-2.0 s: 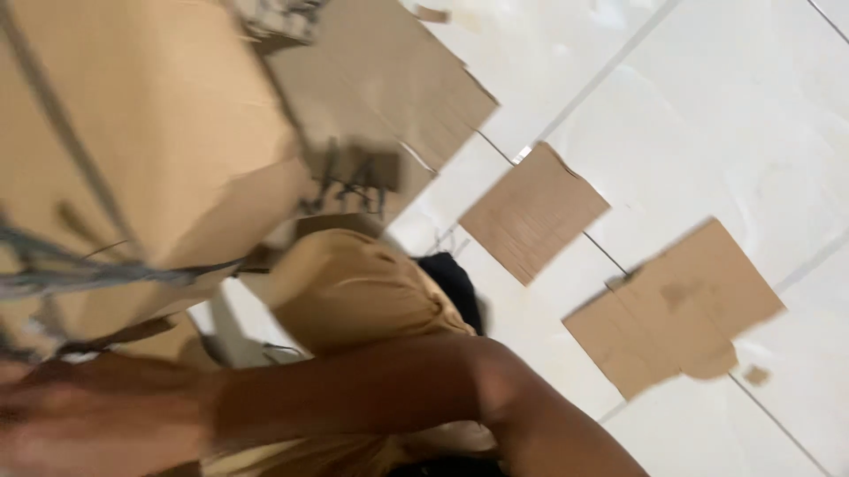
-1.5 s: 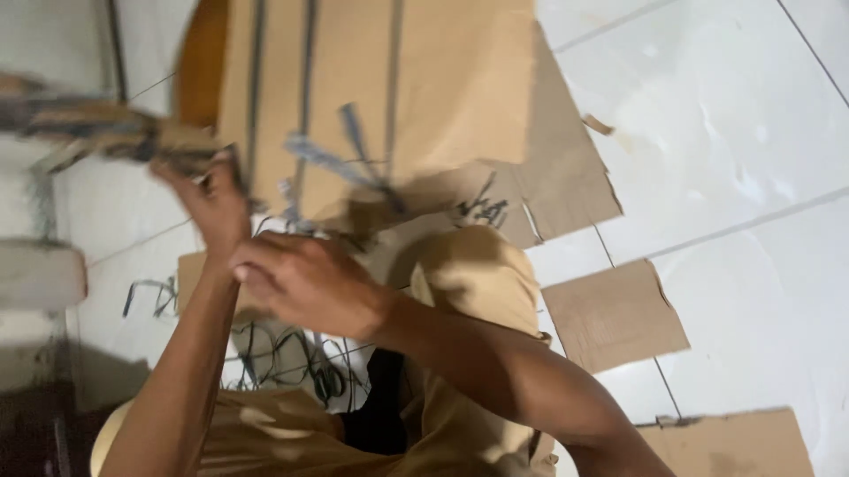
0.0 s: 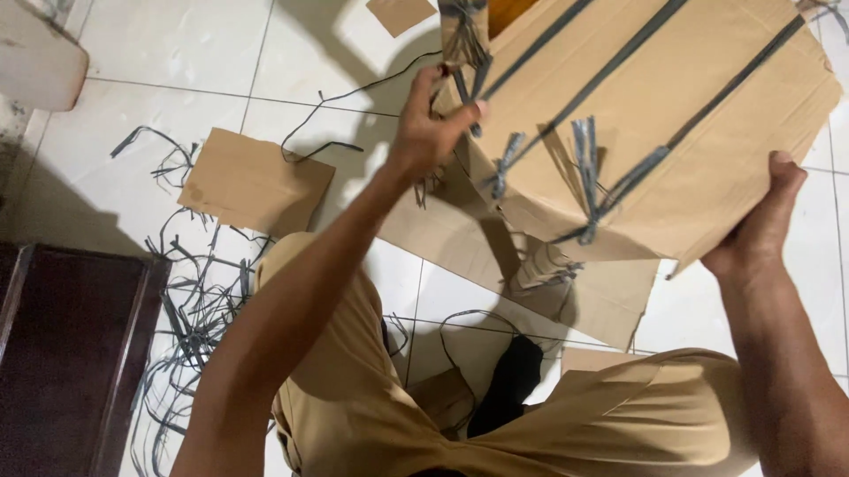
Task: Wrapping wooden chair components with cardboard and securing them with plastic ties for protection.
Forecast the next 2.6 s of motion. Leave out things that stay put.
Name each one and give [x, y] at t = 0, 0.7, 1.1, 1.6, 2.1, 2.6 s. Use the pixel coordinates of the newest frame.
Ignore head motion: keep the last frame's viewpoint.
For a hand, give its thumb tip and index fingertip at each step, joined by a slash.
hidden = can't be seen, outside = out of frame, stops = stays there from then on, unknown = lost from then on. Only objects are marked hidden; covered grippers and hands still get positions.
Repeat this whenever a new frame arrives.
wooden chair with cardboard-wrapped seat: [637, 113] [609, 156] [533, 126] [485, 127] [493, 133] [509, 139]
left hand: [480, 108]/[461, 75] [437, 48]/[429, 56] [375, 156]/[374, 150] [306, 139]/[308, 149] [343, 149]/[349, 148] [366, 125]/[374, 130]
right hand: [780, 159]/[762, 145] [727, 268]/[697, 276] [789, 143]/[732, 148] [832, 163]/[739, 145] [776, 171]/[758, 167] [662, 190]/[677, 148]

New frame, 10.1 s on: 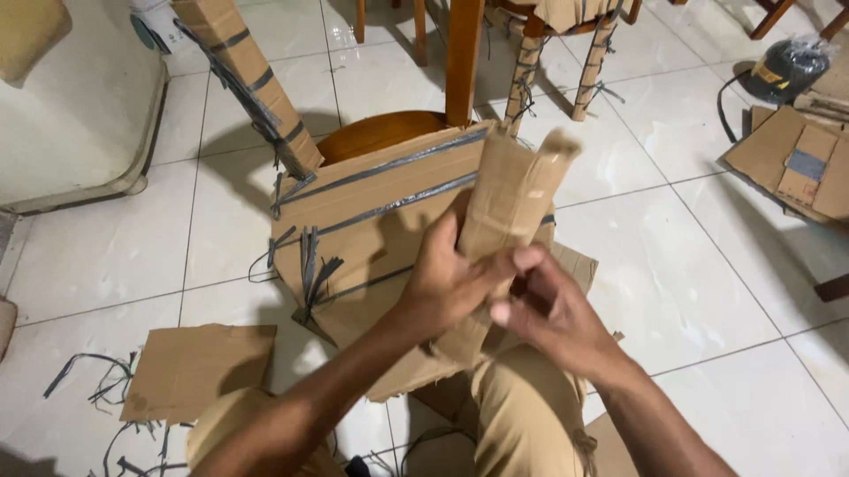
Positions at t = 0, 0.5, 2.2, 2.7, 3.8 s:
wooden chair with cardboard-wrapped seat: [398, 245] [398, 245] [447, 198] [458, 196] [437, 219]
curled cardboard sleeve: [501, 232] [470, 31] hidden [571, 115] [546, 193]
left hand: [524, 260]/[515, 197] [487, 27]/[428, 21] [399, 289]/[389, 242] [355, 253]/[378, 204] [336, 244]/[319, 219]
right hand: [500, 309]/[490, 256] [484, 75]/[507, 62] [527, 84]/[540, 76] [577, 122]/[603, 85] [562, 182]/[567, 175]

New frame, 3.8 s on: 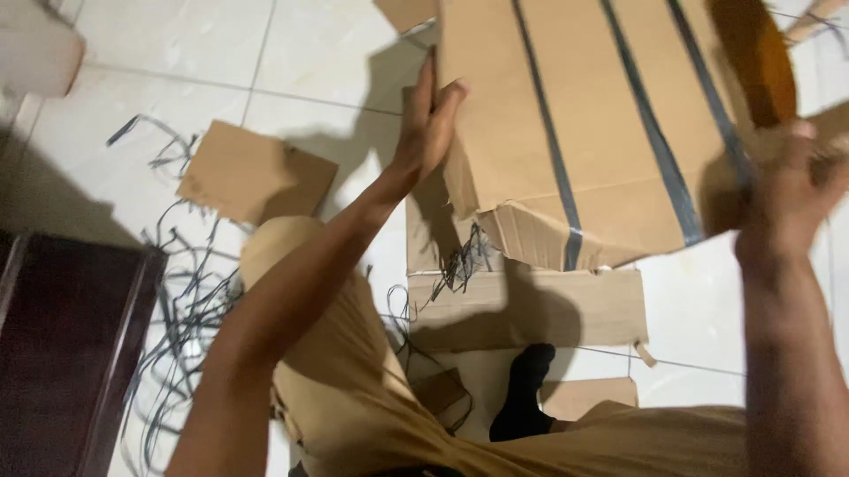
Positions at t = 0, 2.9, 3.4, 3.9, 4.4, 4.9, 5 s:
wooden chair with cardboard-wrapped seat: [597, 113] [585, 98] stops
curled cardboard sleeve: [816, 139] hidden hidden hidden outside stops
dark gray plastic tie strip: hidden hidden [229, 359] [234, 315] [116, 59] [561, 2] [557, 52]
left hand: [464, 92]/[454, 49] [212, 278]/[227, 287] [238, 358]/[231, 354] [223, 327]/[235, 328] [149, 123]/[155, 114] [535, 75]/[547, 63] [586, 104]/[590, 100]

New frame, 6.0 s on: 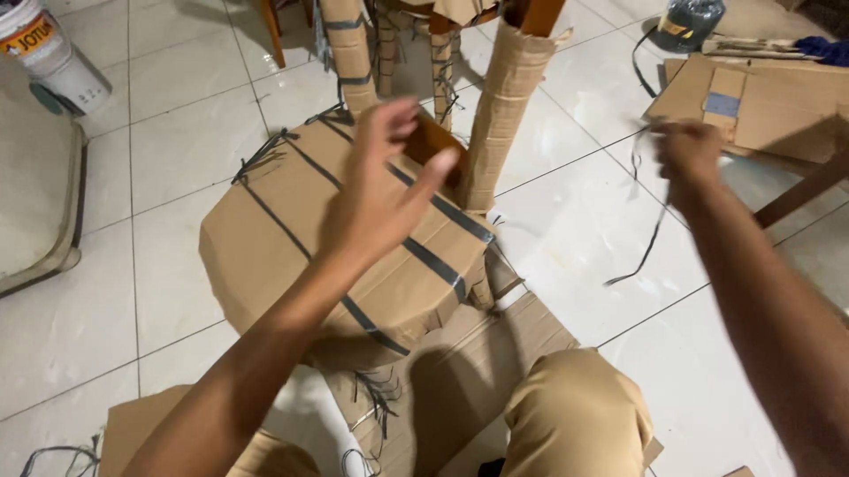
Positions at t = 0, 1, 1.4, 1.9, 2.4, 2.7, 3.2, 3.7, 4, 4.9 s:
curled cardboard sleeve: [504, 117] [494, 102] [492, 105] stops
dark gray plastic tie strip: [661, 199] [546, 146] [555, 138] [526, 73] [536, 58] [504, 136] [488, 153] [492, 120] [506, 73] [521, 72]
left hand: [442, 161]/[412, 103] [513, 107]/[492, 51] [455, 18]/[483, 33] [419, 72]/[440, 70] [454, 107]/[465, 95] [476, 172]/[491, 166] [522, 195]/[537, 186] [489, 134]/[444, 91] [416, 104]/[397, 155] [490, 19]/[471, 37]
right hand: [663, 125]/[650, 127] [485, 62]/[498, 26] [492, 56]/[505, 30] [554, 75]/[551, 68] [541, 90]/[539, 70] [517, 103]/[506, 89] [471, 133]/[464, 104] [490, 117]/[482, 111] [570, 85]/[540, 85] [524, 36]/[505, 39]

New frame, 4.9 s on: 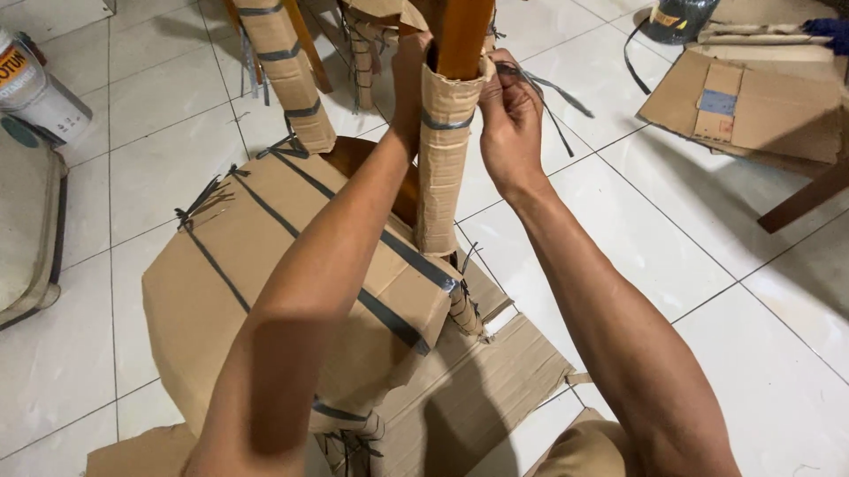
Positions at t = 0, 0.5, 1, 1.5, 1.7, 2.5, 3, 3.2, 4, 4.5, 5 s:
dark gray plastic tie strip: [484, 106] [481, 98] [517, 106] [450, 152] [436, 124] [453, 132] [464, 141] [442, 107] [477, 119] [458, 122] [463, 122]
left hand: [449, 45]/[432, 65] [401, 88]/[401, 75] [473, 117]/[484, 108] [437, 168]/[457, 159] [383, 146]/[394, 133] [437, 119]/[442, 119] [435, 115]/[443, 123] [375, 109]/[381, 106] [478, 142]/[471, 129] [451, 122]/[455, 117] [466, 103]/[456, 115]
right hand: [479, 75]/[458, 77] [508, 56]/[499, 88] [504, 116]/[493, 138] [460, 142]/[444, 128] [478, 118]/[476, 121] [458, 148]/[449, 142] [458, 137]/[453, 143] [494, 106]/[491, 109] [472, 131]/[457, 135] [465, 128]/[461, 128] [464, 110]/[473, 119]

